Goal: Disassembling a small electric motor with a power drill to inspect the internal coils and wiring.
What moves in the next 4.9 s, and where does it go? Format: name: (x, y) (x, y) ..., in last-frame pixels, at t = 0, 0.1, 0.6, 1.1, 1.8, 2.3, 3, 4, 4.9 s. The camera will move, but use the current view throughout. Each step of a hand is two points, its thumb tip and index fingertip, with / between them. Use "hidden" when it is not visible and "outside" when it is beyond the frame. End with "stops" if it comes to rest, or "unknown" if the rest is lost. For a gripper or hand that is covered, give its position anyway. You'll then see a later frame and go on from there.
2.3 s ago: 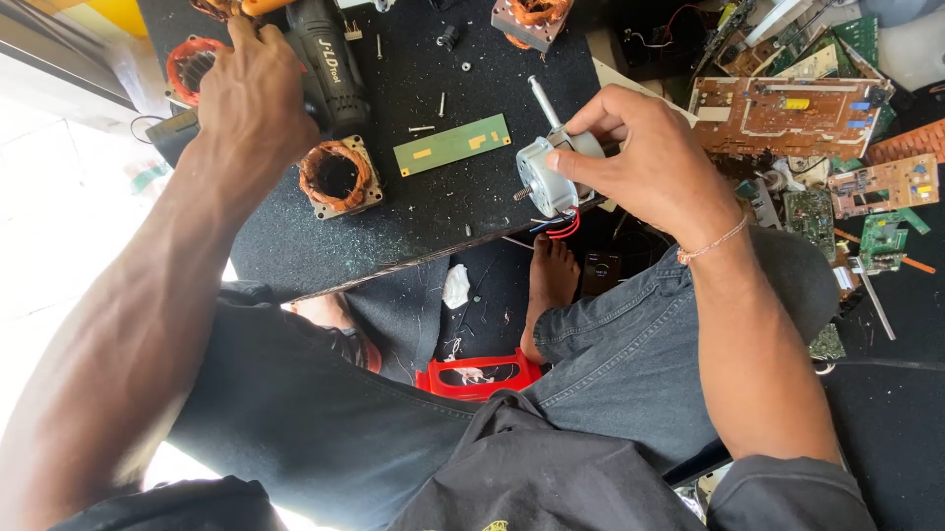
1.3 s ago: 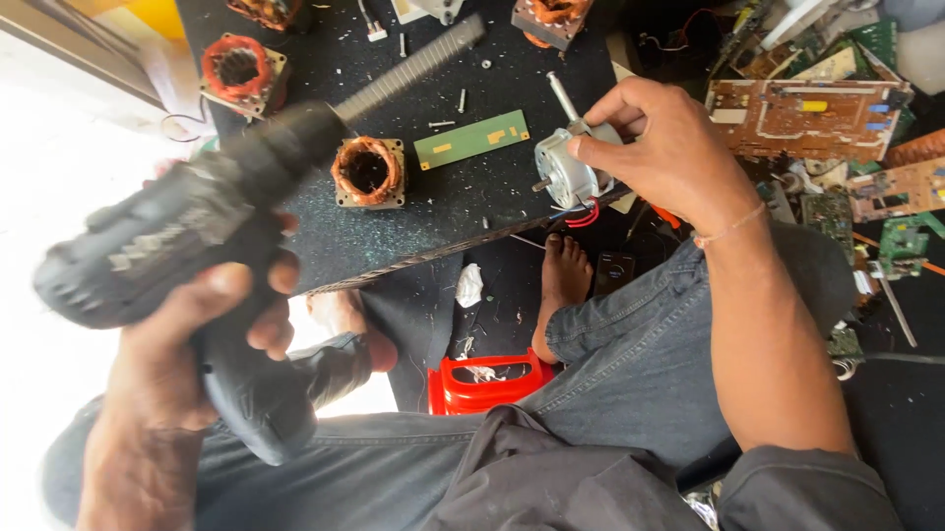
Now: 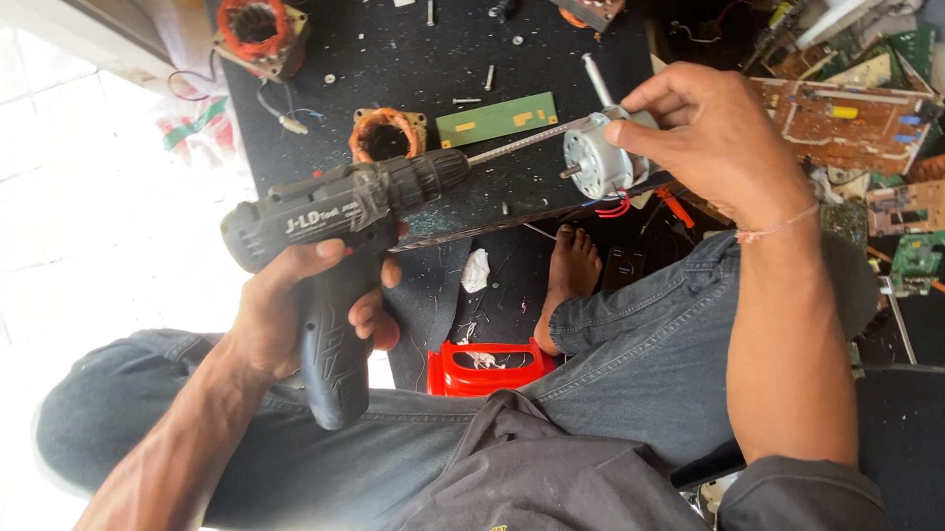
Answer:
black cordless drill: (332, 218) (325, 212) (315, 201) (310, 201) (330, 221) (332, 226) (336, 223) (345, 240) (350, 245)
left hand: (336, 247)/(397, 236) (329, 243)/(388, 239) (324, 237)/(374, 243) (348, 238)/(363, 243) (363, 251)/(383, 262) (364, 255)/(382, 266) (366, 252)/(383, 264) (388, 267)/(384, 267) (394, 271)/(387, 282)

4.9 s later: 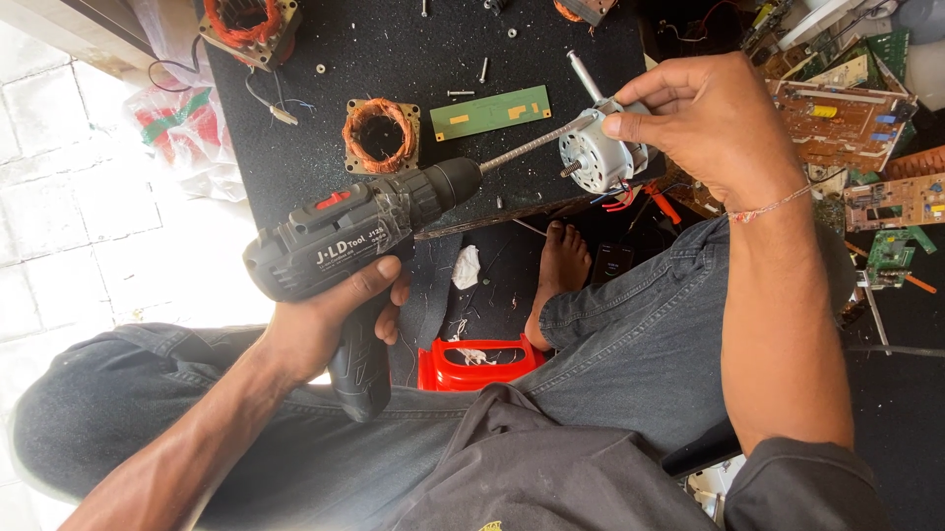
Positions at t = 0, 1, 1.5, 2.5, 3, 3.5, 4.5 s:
black cordless drill: (351, 236) (353, 234) (319, 212) (281, 163) (356, 206) (270, 188) (332, 182)
silver electric motor: (604, 148) (603, 148) (602, 142) (582, 68) (602, 92) (616, 102) (616, 124)
left hand: (397, 262)/(389, 273) (398, 260)/(394, 282) (371, 251)/(385, 205) (374, 205)/(383, 167) (377, 248)/(364, 167) (239, 178)/(242, 117) (320, 118)/(311, 118)
right hand: (601, 129)/(611, 103) (603, 126)/(611, 100) (600, 126)/(614, 87) (577, 104)/(618, 22) (598, 124)/(628, 55) (627, 156)/(656, 49) (604, 180)/(648, 58)

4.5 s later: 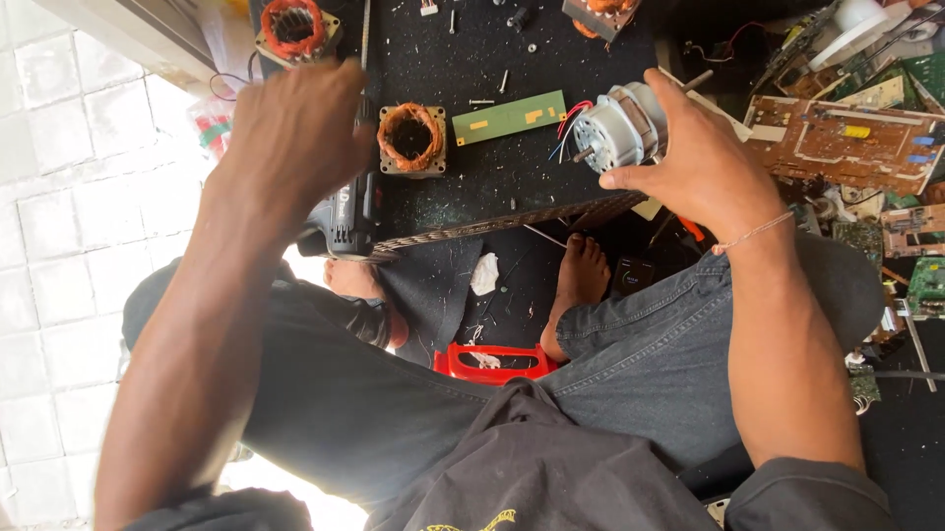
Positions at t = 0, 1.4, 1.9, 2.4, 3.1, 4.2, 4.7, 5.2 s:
small silver screw: (503, 81) hidden hidden (681, 87) hidden hidden hidden hidden
left hand: (347, 119)/(339, 119) (637, 59)/(629, 63) (660, 57)/(657, 65) (539, 79)/(503, 68) (517, 54)/(497, 67) (599, 160)/(620, 154) (637, 172)/(620, 158) (622, 155)/(618, 159)
right hand: (608, 183)/(653, 69) (648, 90)/(662, 47) (647, 76)/(662, 46) (684, 76)/(691, 67) (670, 128)/(677, 113) (646, 150)/(657, 139) stops

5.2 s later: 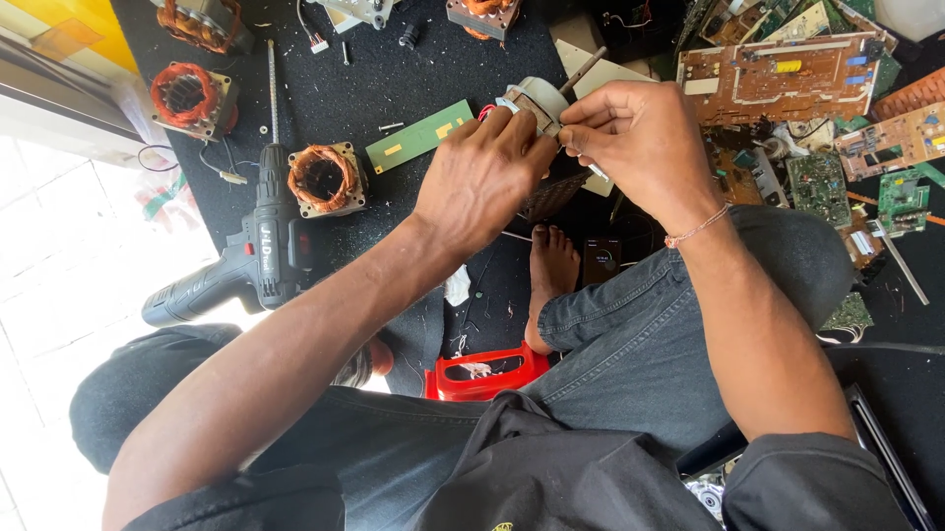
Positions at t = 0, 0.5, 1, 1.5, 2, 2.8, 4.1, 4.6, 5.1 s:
left hand: (534, 150)/(529, 155) (543, 148)/(529, 150) (540, 155)/(526, 160) (550, 148)/(534, 151) (524, 140)/(531, 146) (539, 131)/(533, 124) stops

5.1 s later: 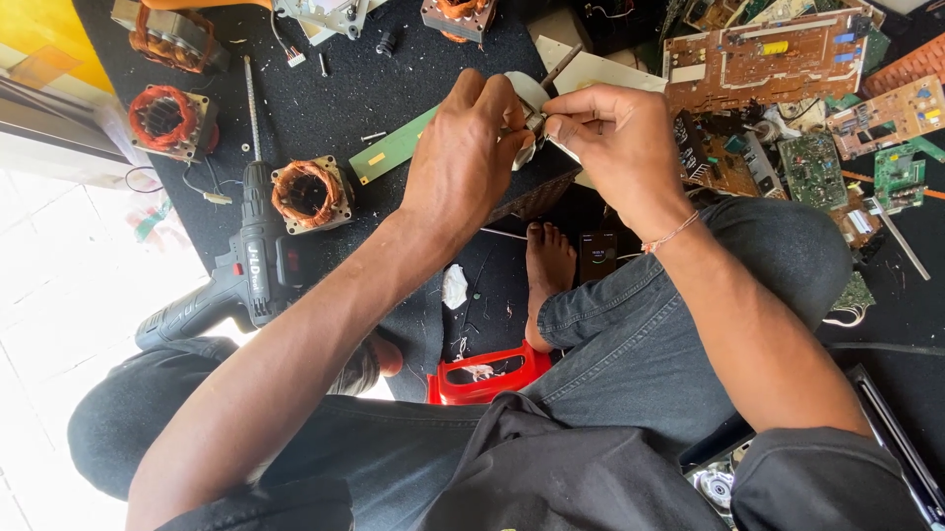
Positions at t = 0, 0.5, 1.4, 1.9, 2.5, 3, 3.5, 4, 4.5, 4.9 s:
black cordless drill: (258, 258) (258, 258) (258, 258) (258, 258) (258, 258) (258, 258) (262, 272) (185, 260) (240, 306) (291, 296)
left hand: (521, 133)/(508, 122) (520, 136)/(507, 123) (515, 146)/(505, 129) (530, 109)/(511, 115) (309, 179)/(289, 171) (272, 335)/(234, 229) (248, 311)/(236, 235) (205, 283)/(135, 243) (324, 330)/(340, 281) (356, 329)/(369, 303)
right hand: (541, 127)/(540, 109) (543, 125)/(543, 110) (514, 149)/(540, 122) (525, 144)/(539, 115) (526, 126)/(538, 94) (530, 123)/(542, 87) stops

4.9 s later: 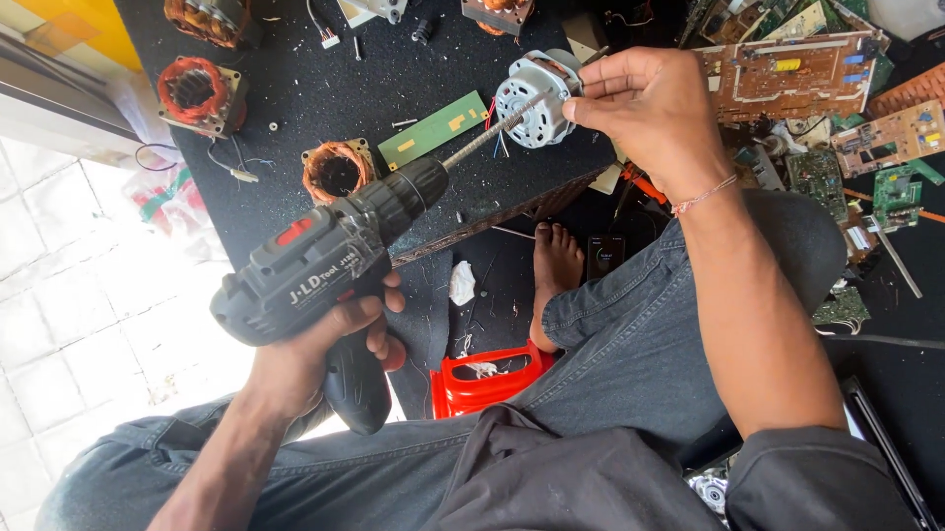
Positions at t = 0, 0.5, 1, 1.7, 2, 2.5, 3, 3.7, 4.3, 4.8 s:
black cordless drill: (322, 263) (330, 260) (336, 260) (350, 270) (348, 270) (353, 273) (355, 270) (349, 267) (326, 254) (338, 267)
silver electric motor: (539, 99) (538, 98) (538, 99) (537, 99) (537, 99) (536, 100) (535, 99) (517, 54) (507, 64) (503, 64)
left hand: (378, 304)/(390, 280) (385, 301)/(396, 284) (392, 294)/(399, 281) (402, 296)/(405, 306) (400, 298)/(403, 300) (404, 299)/(404, 311) (404, 297)/(404, 308) (401, 298)/(402, 303) (387, 292)/(386, 292) (390, 301)/(390, 276)
right hand: (562, 113)/(573, 81) (562, 108)/(571, 79) (562, 108)/(573, 79) (560, 108)/(575, 75) (561, 110)/(574, 78) (560, 108)/(573, 78) (558, 107)/(571, 78) (540, 104)/(547, 81) (509, 115)/(549, 70) (524, 95)/(542, 62)

